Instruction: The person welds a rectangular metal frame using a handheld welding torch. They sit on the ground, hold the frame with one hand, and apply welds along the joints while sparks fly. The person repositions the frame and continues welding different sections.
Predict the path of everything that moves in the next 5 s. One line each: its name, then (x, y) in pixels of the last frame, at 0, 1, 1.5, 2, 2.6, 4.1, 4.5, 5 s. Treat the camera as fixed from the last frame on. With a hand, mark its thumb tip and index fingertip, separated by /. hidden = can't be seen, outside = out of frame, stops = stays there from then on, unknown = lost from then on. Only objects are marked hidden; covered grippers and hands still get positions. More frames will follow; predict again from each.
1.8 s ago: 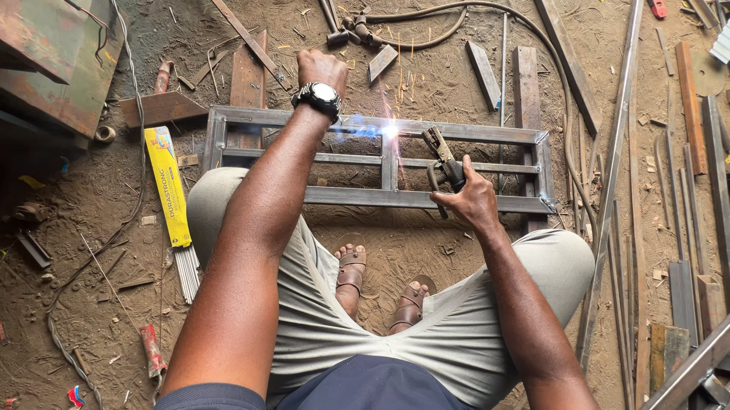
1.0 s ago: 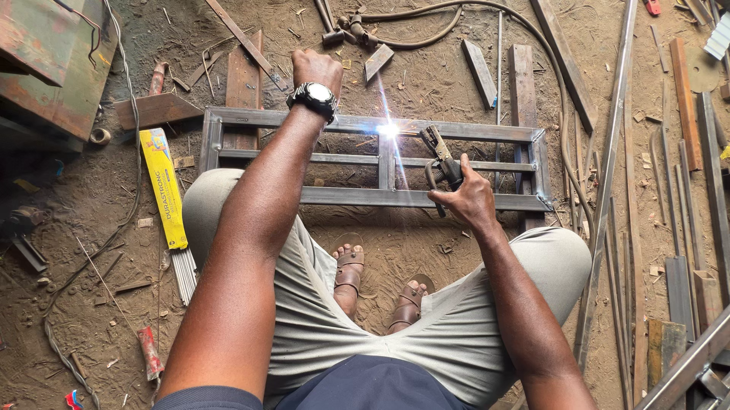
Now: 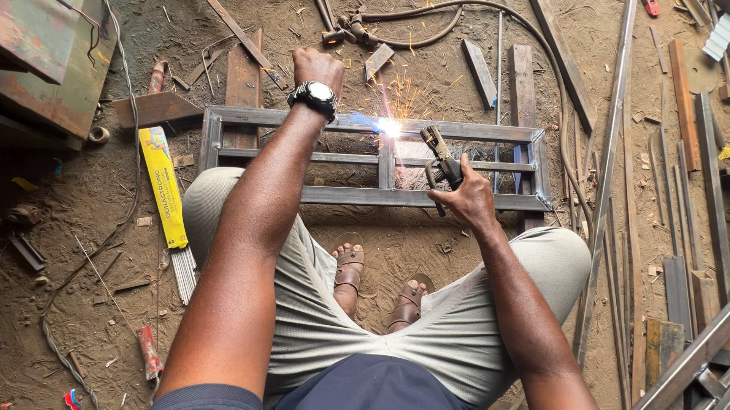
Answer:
welding electrode holder with rod: (444, 158) (437, 159) (442, 171) (445, 199) stops
right hand: (430, 193)/(469, 154) (426, 196)/(460, 155) (434, 213)/(469, 165) (432, 237)/(470, 193) stops

